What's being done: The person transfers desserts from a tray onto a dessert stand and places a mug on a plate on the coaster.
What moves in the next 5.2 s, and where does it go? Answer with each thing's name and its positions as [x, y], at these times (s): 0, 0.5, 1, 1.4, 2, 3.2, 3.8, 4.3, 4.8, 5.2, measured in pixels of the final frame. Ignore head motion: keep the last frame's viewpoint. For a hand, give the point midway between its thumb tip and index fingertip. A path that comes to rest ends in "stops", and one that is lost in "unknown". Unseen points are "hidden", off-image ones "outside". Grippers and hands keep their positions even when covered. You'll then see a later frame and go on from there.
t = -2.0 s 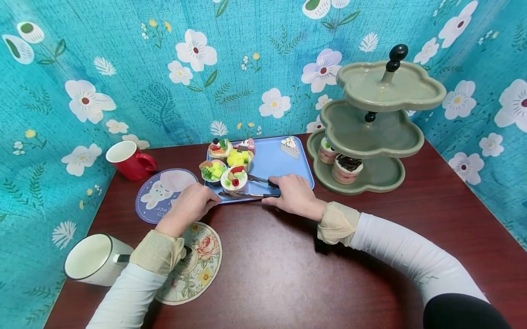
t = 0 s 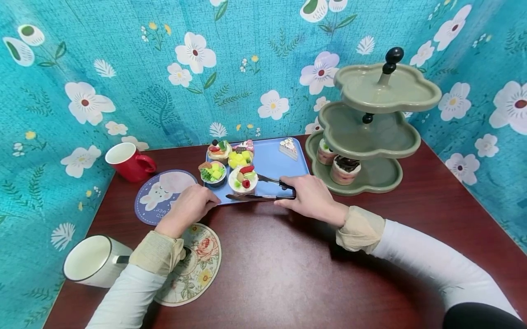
metal tongs with black handles: [269, 188] [285, 187] [305, 187] [324, 191] [350, 196] [403, 200] [412, 196] [413, 190] [409, 184] [405, 182]
pink cup dessert with white cream and fruit: [243, 182] [260, 179] [280, 177] [296, 180] [321, 183] [374, 186] [384, 180] [386, 175] [386, 171] [382, 170]
right hand: [283, 196] [298, 192] [319, 191] [337, 195] [363, 200] [418, 206] [428, 201] [428, 196] [425, 191] [420, 188]

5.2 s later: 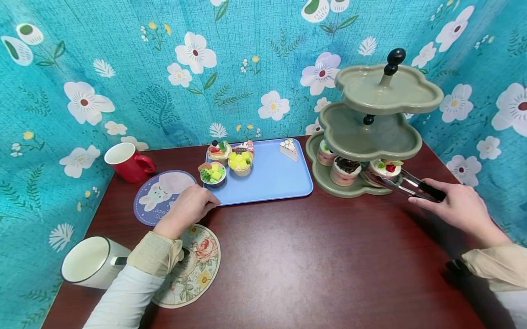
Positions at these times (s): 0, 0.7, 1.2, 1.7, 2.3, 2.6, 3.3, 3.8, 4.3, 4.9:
metal tongs with black handles: [406, 184] [405, 184] [403, 184] [401, 185] [406, 184] [416, 188] [431, 208] [372, 206] [299, 183] [266, 171]
right hand: [421, 190] [419, 191] [418, 191] [417, 192] [420, 196] [434, 201] [454, 220] [386, 213] [316, 188] [284, 180]

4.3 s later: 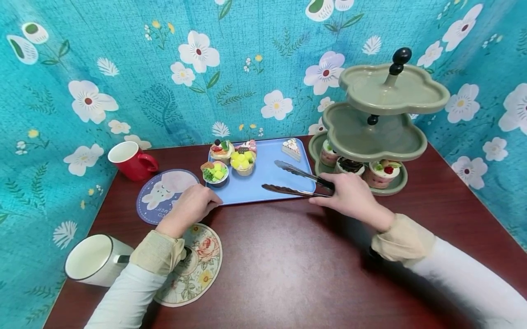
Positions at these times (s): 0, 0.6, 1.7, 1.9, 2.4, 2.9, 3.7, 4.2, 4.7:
metal tongs with black handles: [301, 183] [269, 171] [262, 171] [263, 170] [273, 168] [296, 159] [332, 142] [355, 134] [366, 131]
cupcake with yellow fruit topping: [243, 163] [243, 163] [243, 163] [244, 163] [249, 160] [269, 148] [303, 124] [327, 116] [340, 113]
right hand: [319, 188] [287, 179] [275, 174] [278, 174] [288, 173] [310, 162] [345, 149] [368, 140] [379, 137]

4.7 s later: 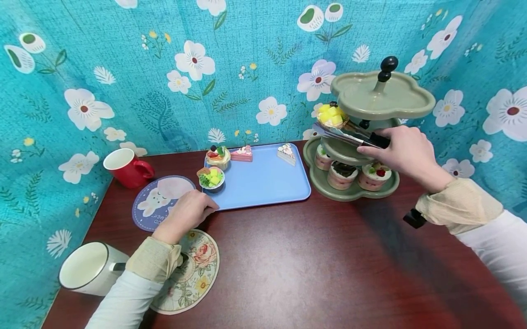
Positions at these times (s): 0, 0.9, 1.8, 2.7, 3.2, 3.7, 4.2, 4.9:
metal tongs with black handles: [357, 135] [362, 133] [361, 134] [369, 139] [381, 144] [392, 150] [339, 175] [260, 185]
cupcake with yellow fruit topping: [332, 118] [340, 119] [338, 121] [341, 124] stops
right hand: [370, 141] [379, 139] [380, 143] [388, 151] [401, 154] [413, 162] [353, 186] [278, 193]

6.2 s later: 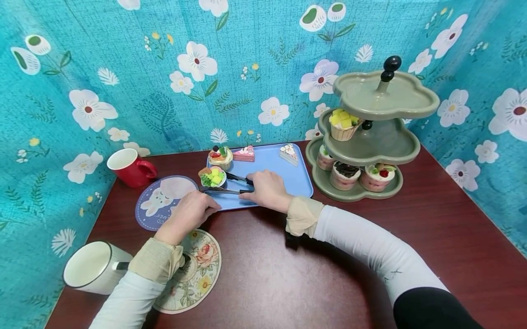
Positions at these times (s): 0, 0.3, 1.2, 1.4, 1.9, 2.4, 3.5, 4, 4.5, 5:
metal tongs with black handles: [231, 185] [233, 184] [251, 186] [256, 186] [267, 185] [275, 186] [323, 167] [345, 160] [370, 156] [388, 155]
dark cup dessert with green fruit and biscuit: [212, 179] [214, 179] [227, 180] [232, 180] [241, 178] [248, 178] [294, 154] [315, 144] [339, 137] [358, 137]
right hand: [248, 190] [249, 191] [267, 196] [274, 196] [282, 194] [289, 191] [340, 172] [361, 167] [387, 162] [406, 165]

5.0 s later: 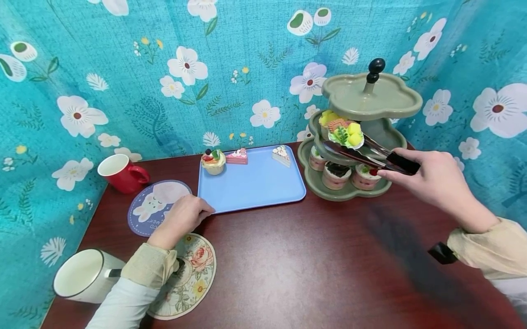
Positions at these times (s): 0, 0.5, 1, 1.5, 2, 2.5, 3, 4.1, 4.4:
metal tongs with black handles: [375, 154] [388, 152] [393, 151] [392, 151] [389, 152] [388, 153] [387, 152] [401, 154] [410, 155]
dark cup dessert with green fruit and biscuit: [346, 136] [358, 135] [366, 134] stops
right hand: [393, 163] [403, 159] [409, 157] [409, 158] [405, 160] [405, 160] [405, 160] [423, 166] [435, 169]

